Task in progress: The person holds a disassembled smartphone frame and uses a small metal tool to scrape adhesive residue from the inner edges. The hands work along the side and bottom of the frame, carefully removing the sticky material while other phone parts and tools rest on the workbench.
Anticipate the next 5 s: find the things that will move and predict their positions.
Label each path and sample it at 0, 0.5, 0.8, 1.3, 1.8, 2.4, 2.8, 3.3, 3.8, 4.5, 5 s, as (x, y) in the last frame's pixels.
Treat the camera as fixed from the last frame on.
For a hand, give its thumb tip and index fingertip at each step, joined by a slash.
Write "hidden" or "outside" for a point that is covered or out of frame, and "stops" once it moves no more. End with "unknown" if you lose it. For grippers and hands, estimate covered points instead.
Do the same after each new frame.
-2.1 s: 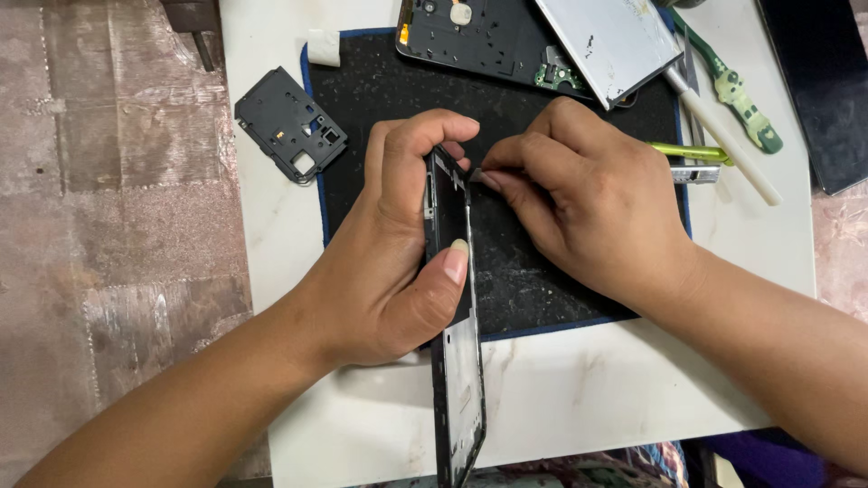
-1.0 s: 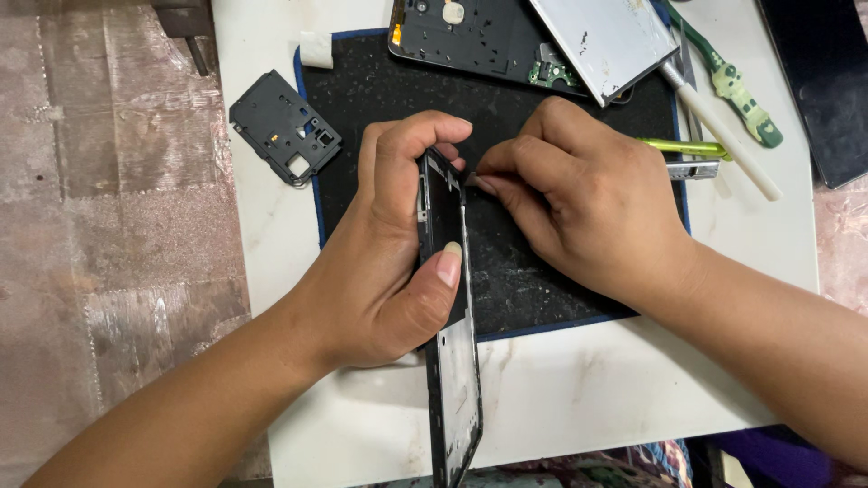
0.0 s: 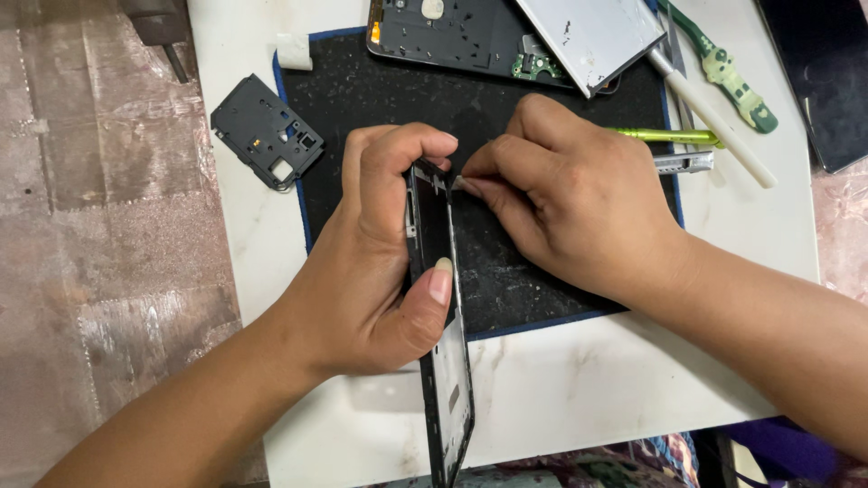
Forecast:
left hand: (454, 274)/(433, 144) (452, 272)/(430, 137) (439, 254)/(423, 122) (434, 252)/(427, 118) (436, 249)/(425, 120) (456, 277)/(431, 146) (458, 274)/(433, 142) (456, 275)/(431, 143) (460, 276)/(431, 144) stops
right hand: (476, 191)/(481, 177) (476, 202)/(482, 188) (487, 196)/(481, 178) (491, 199)/(466, 172) (490, 203)/(469, 179) (490, 201)/(472, 181) (491, 198)/(466, 175) (502, 221)/(470, 186) (493, 207)/(465, 182) (492, 206)/(465, 184) (494, 212)/(471, 196)

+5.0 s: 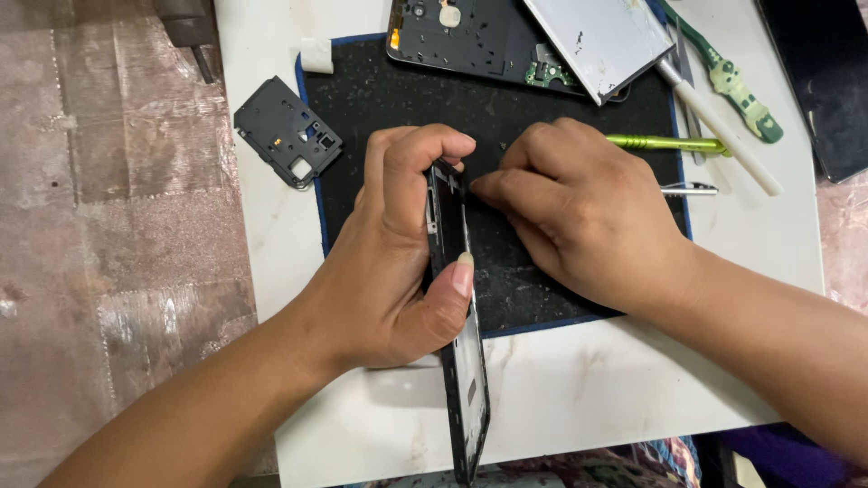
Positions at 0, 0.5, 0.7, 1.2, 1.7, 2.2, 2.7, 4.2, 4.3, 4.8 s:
smartphone frame: (460, 320) (458, 319) (458, 319) (460, 319) (449, 315) (426, 307) (430, 308) (440, 312) stops
left hand: (473, 277)/(450, 149) (475, 277)/(448, 145) (471, 275)/(448, 146) (476, 277)/(448, 145) (447, 248)/(437, 126) (431, 218)/(431, 105) (427, 228)/(436, 107) (440, 244)/(439, 124) (448, 237)/(442, 119) (436, 245)/(439, 122)
right hand: (506, 211)/(483, 196) (508, 217)/(482, 199) (508, 213)/(483, 195) (506, 202)/(486, 182) (506, 178)/(503, 163) (507, 191)/(489, 171) (492, 201)/(490, 185) (511, 192)/(490, 167) (504, 199)/(487, 175) (508, 203)/(481, 178)

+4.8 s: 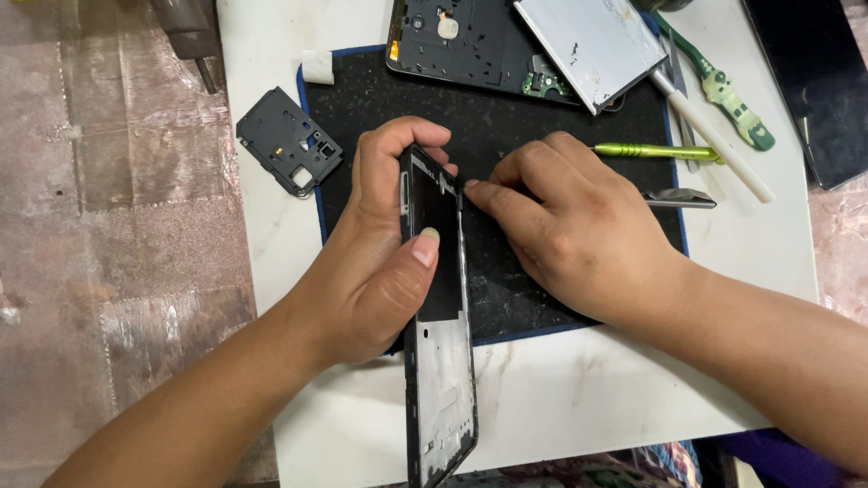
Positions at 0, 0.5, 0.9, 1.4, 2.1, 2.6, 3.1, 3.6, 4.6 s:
smartphone frame: (439, 314) (438, 316) (409, 310) (389, 290) (389, 297) (425, 293) (443, 299) (445, 297) (459, 306)
metal utility knife: (589, 194) (581, 188) (580, 172) (592, 166) (595, 172) (600, 174) (592, 182) (591, 181) (586, 176)
lime green screwdriver: (642, 150) (642, 150) (642, 150) (642, 150) (642, 150) (657, 160) (656, 196) hidden hidden
white stick tool: (713, 137) (713, 137) (713, 137) (713, 137) (713, 137) (698, 126) (678, 131) stops
left hand: (431, 253)/(434, 138) (433, 251)/(436, 135) (412, 233)/(434, 128) (384, 229)/(445, 120) (377, 231)/(441, 128) (409, 220)/(442, 117) (425, 230)/(443, 119) (429, 236)/(441, 130) (440, 244)/(444, 133)
right hand: (503, 215)/(477, 190) (492, 206)/(478, 188) (505, 200)/(492, 184) (513, 195)/(502, 179) (517, 201)/(502, 184) (515, 198)/(479, 165) (504, 205)/(471, 167) (503, 209)/(474, 171) (514, 202)/(489, 180)

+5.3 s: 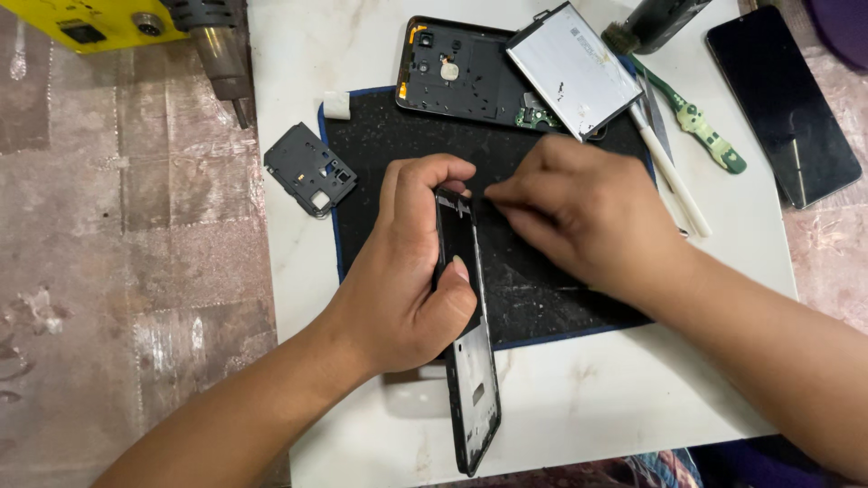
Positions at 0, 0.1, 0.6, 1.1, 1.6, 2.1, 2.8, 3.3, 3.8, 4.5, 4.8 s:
metal utility knife: (583, 213) (583, 210) (575, 220) (571, 225) (572, 229) (577, 200) (576, 202) (573, 209) stops
lime green screwdriver: (624, 294) (691, 279) stops
left hand: (454, 275)/(455, 172) (456, 271)/(454, 173) (467, 260)/(448, 169) (467, 265)/(445, 168) (467, 262)/(445, 167) (469, 254)/(446, 164) (469, 250)/(445, 158) (465, 252)/(443, 161) stops
right hand: (510, 218)/(495, 193) (510, 216)/(499, 193) (508, 237)/(477, 207) (505, 238)/(474, 205) (504, 243)/(474, 206) (505, 219)/(487, 198) (502, 224)/(485, 202) (502, 227)/(485, 205) stops

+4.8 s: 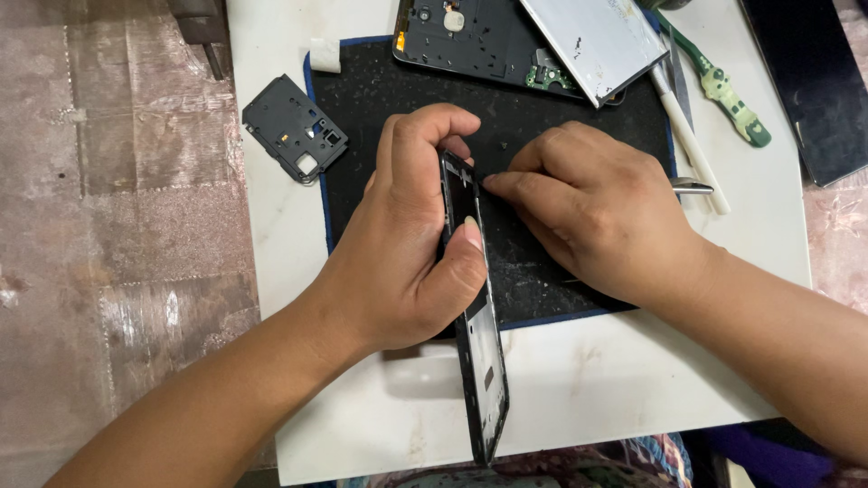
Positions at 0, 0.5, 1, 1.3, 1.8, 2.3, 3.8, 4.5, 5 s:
metal utility knife: (595, 186) (593, 185) (593, 185) (592, 183) (595, 182) (595, 180) (598, 160) (612, 163) (603, 162)
right hand: (518, 208)/(498, 184) (517, 204)/(500, 180) (514, 202)/(498, 178) (516, 202)/(496, 178) (519, 205)/(497, 184) (519, 202)/(500, 178) (507, 181)/(494, 164) (528, 188)/(516, 167) (516, 194)/(504, 178)

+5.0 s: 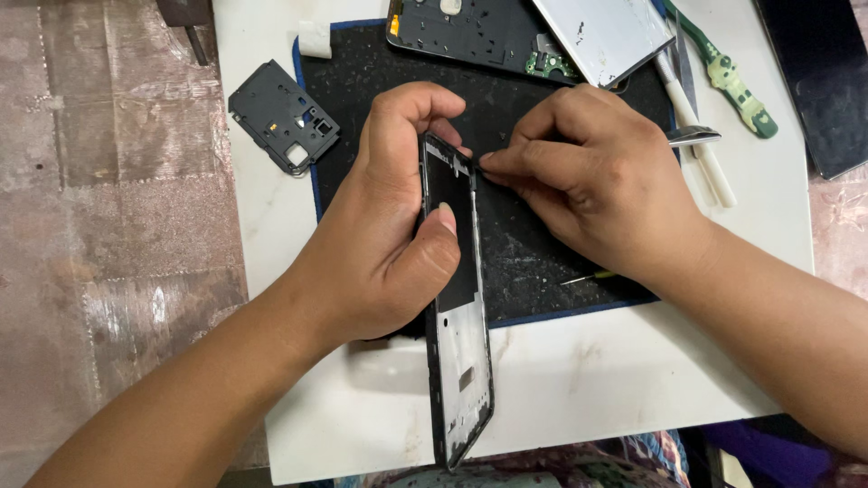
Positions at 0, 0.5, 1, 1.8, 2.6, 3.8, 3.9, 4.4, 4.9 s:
smartphone frame: (458, 300) (457, 300) (457, 300) (457, 302) (454, 303) (448, 306) (449, 312) (450, 319) (453, 310)
metal utility knife: (597, 149) (600, 149) (603, 149) (600, 149) (596, 151) (589, 156) (589, 155) (579, 168) (588, 162)
left hand: (447, 223)/(451, 100) (443, 225)/(451, 100) (442, 223)/(447, 105) (440, 225)/(445, 111) (437, 227)/(441, 107) (440, 225)/(436, 109) (440, 231)/(436, 116) (452, 255)/(442, 134) (442, 247)/(435, 130)
right hand: (508, 183)/(494, 166) (511, 182)/(493, 167) (511, 182)/(497, 169) (512, 182)/(495, 167) (505, 182)/(492, 166) (512, 169)/(501, 149) (509, 174)/(494, 153) (504, 195)/(487, 172) (524, 165)/(517, 145)

